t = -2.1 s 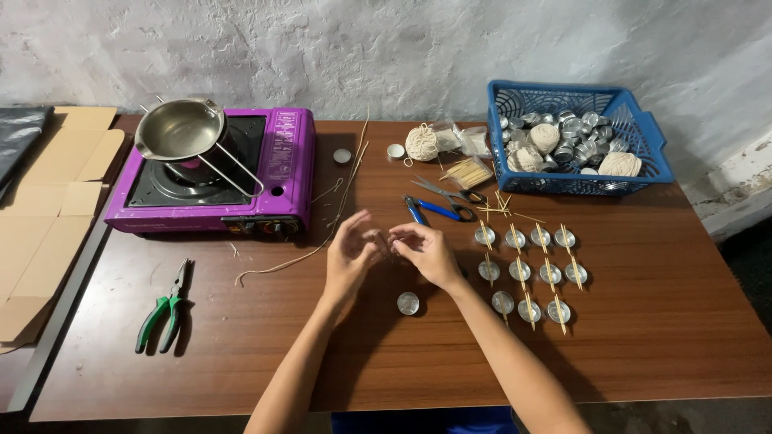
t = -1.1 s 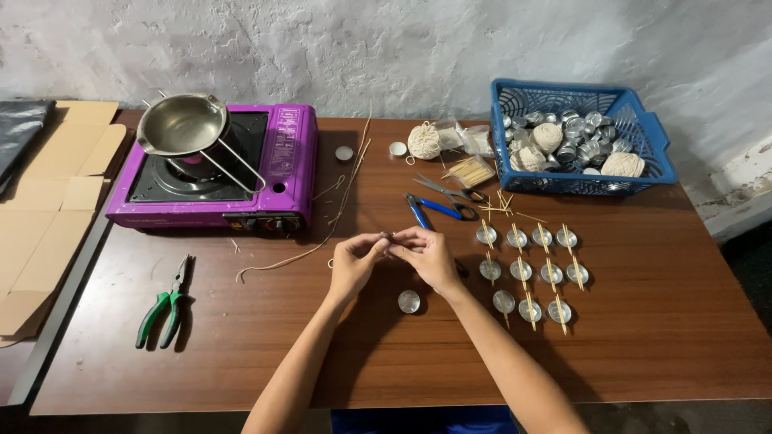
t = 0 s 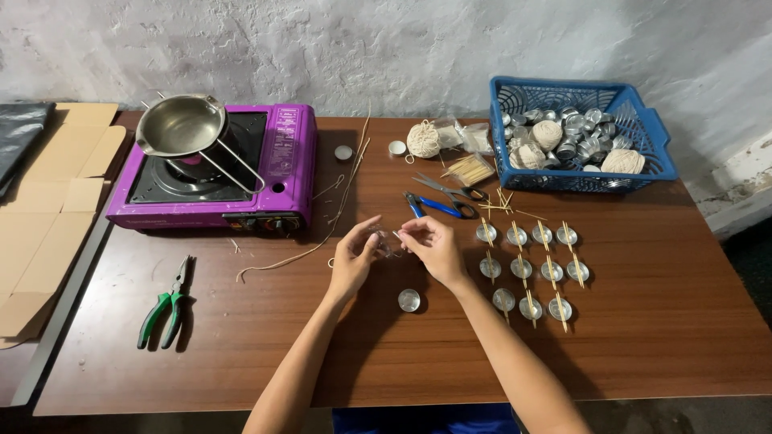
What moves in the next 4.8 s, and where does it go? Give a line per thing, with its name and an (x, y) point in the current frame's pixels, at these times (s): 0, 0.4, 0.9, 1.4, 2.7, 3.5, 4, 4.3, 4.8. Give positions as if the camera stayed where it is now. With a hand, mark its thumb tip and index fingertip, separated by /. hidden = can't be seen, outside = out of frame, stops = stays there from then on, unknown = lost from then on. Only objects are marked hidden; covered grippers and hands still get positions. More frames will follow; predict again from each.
left hand: (378, 235)/(382, 215) (381, 236)/(383, 229) (384, 236)/(386, 224) (389, 241)/(391, 224) (385, 243)/(385, 234) (384, 248)/(381, 239) (385, 242)/(382, 226) (385, 241)/(378, 227) (380, 237)/(372, 227)
right hand: (401, 237)/(402, 227) (402, 233)/(406, 224) (396, 240)/(393, 231) (397, 242)/(403, 225) (397, 243)/(401, 218) (396, 245)/(402, 223) (400, 239)/(409, 213) (393, 241)/(389, 227) (397, 238)/(393, 230)

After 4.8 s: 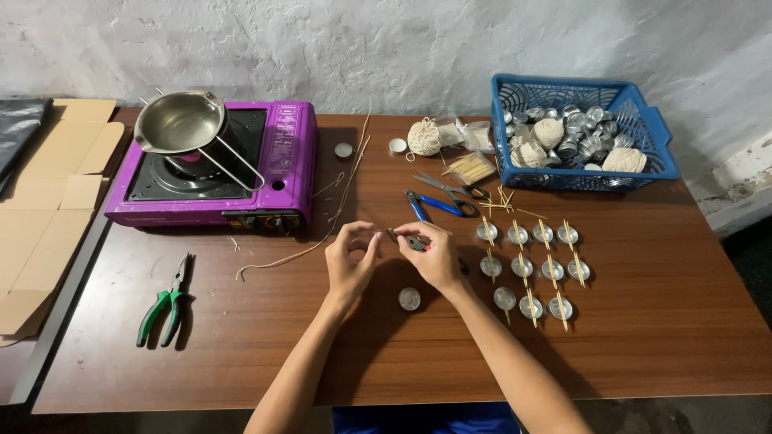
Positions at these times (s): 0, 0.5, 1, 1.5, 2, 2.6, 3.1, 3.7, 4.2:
bunch of small metal wire clips: (388, 236) (385, 237) (387, 238) (389, 251) (379, 247) (373, 247) (374, 249) (387, 250) (391, 251)
left hand: (381, 235)/(373, 225) (379, 235)/(370, 226) (379, 237)/(380, 219) (386, 237)/(389, 225) (372, 229)/(374, 218) (373, 227)/(371, 215) (365, 225)/(360, 219) (382, 235)/(386, 220) (395, 242)/(395, 227)

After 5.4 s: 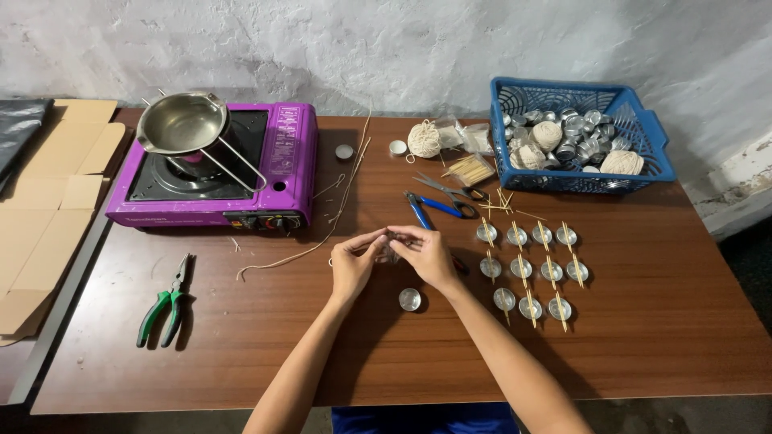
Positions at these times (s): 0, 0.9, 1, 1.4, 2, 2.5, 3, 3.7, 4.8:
blue-handled cutters: (425, 206) (425, 206) (425, 206) (425, 206) (425, 206) (421, 209) (409, 218) (391, 250) (390, 246)
bunch of small metal wire clips: (387, 251) (380, 250) (379, 250) (373, 247) (375, 235) stops
left hand: (393, 240)/(392, 228) (372, 237)/(374, 231) (369, 241)/(375, 236) (364, 244)/(362, 243) (362, 237)/(361, 234) stops
right hand: (389, 243)/(389, 226) (387, 236)/(388, 226) (389, 237)/(391, 228) (380, 235)/(379, 231) (442, 221)/(445, 213) (408, 229)/(435, 212) (413, 207)/(405, 222) (382, 237)/(389, 258) (385, 232)/(387, 252)

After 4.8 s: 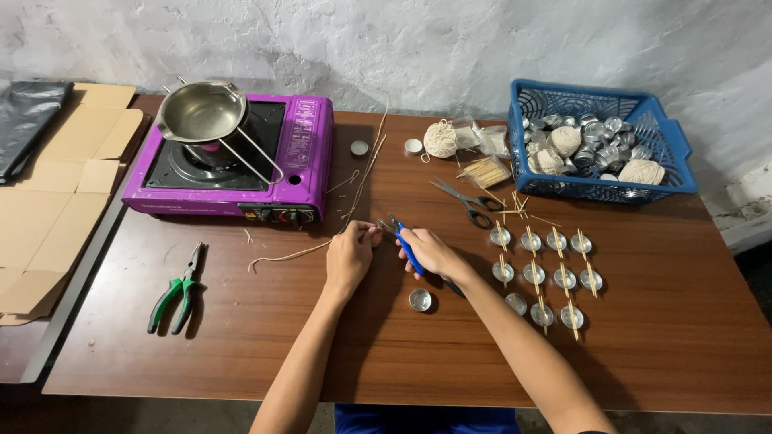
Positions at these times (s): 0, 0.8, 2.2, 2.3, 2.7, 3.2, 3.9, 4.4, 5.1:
blue-handled cutters: (405, 245) (402, 239) (417, 215) (422, 203) (418, 203) (419, 208) (427, 191) (411, 249) (409, 247)
short candle wick: (376, 227) (374, 226) (382, 223) (388, 228) (401, 236) (388, 230) (380, 222) (387, 224) (388, 224)
left hand: (375, 230)/(371, 229) (372, 229)/(368, 230) (383, 226)/(383, 225) (390, 230)/(389, 229) (402, 239)/(402, 236) (391, 231)/(391, 230) (379, 225)/(379, 225) (387, 228)/(386, 228) (389, 229)/(394, 225)
right hand: (400, 230)/(400, 250) (403, 225)/(395, 243) (401, 218)/(399, 199) (398, 225)/(398, 215) (407, 232)/(412, 233) (428, 219)/(430, 211) (428, 205)/(430, 198) (409, 250)/(411, 265) (407, 248)/(410, 269)

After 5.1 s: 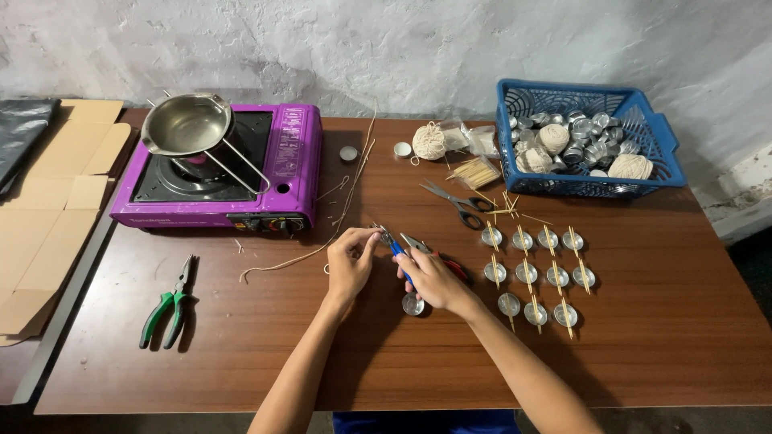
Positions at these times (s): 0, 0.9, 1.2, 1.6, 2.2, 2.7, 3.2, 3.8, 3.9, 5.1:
blue-handled cutters: (398, 253) (396, 251) (396, 257) (395, 258) (412, 229) (408, 212) stops
red and black pliers: (432, 256) (432, 256) (432, 256) (432, 256) (432, 256) (432, 256) (432, 256) (432, 256) (432, 256) (451, 255)
short candle wick: (376, 230) (377, 233) (375, 234) (367, 232) (350, 218) (372, 232) (353, 227) (341, 256) (340, 257) (356, 247)
left hand: (378, 235)/(382, 232) (379, 236)/(382, 235) (376, 235)/(381, 236) (367, 238)/(371, 236) (346, 223)/(351, 219) (372, 234)/(372, 233) (355, 229)/(351, 227) (339, 271)/(334, 259) (338, 273)/(332, 261) (351, 263)/(346, 257)
right hand: (396, 254)/(400, 275) (398, 259)/(403, 280) (402, 252)/(394, 276) (399, 259)/(394, 283) (411, 233)/(410, 243) (401, 222)/(411, 201) (458, 212)/(459, 204) (467, 217)/(468, 204) (465, 219)/(467, 205) (441, 265)/(455, 254)

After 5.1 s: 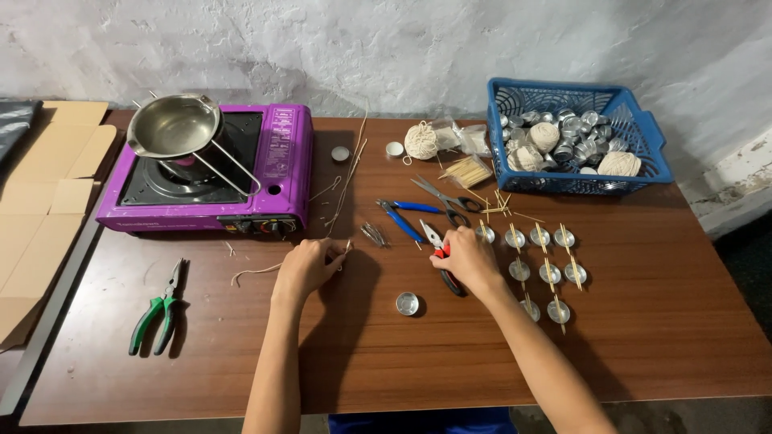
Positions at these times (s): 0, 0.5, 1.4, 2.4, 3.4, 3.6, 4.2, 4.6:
short candle wick: (347, 246) (350, 249) (350, 247) (350, 247) (349, 248) (387, 246) stops
wooden toothpick: hidden hidden hidden hidden (417, 183) (389, 237) (392, 247) (390, 248)
left hand: (343, 262)/(337, 256) (343, 264)/(340, 258) (344, 264)/(339, 258) (343, 263)/(339, 258) (356, 242)/(349, 229) (395, 253)/(391, 240) (398, 256)/(393, 251) (392, 261)/(392, 253)
right hand: (433, 263)/(447, 251) (412, 232)/(418, 227) (447, 173)/(444, 176) (449, 175)/(450, 176) (413, 187)/(416, 186) (389, 238)/(387, 232) (393, 247)/(393, 239) (389, 250)/(389, 247)

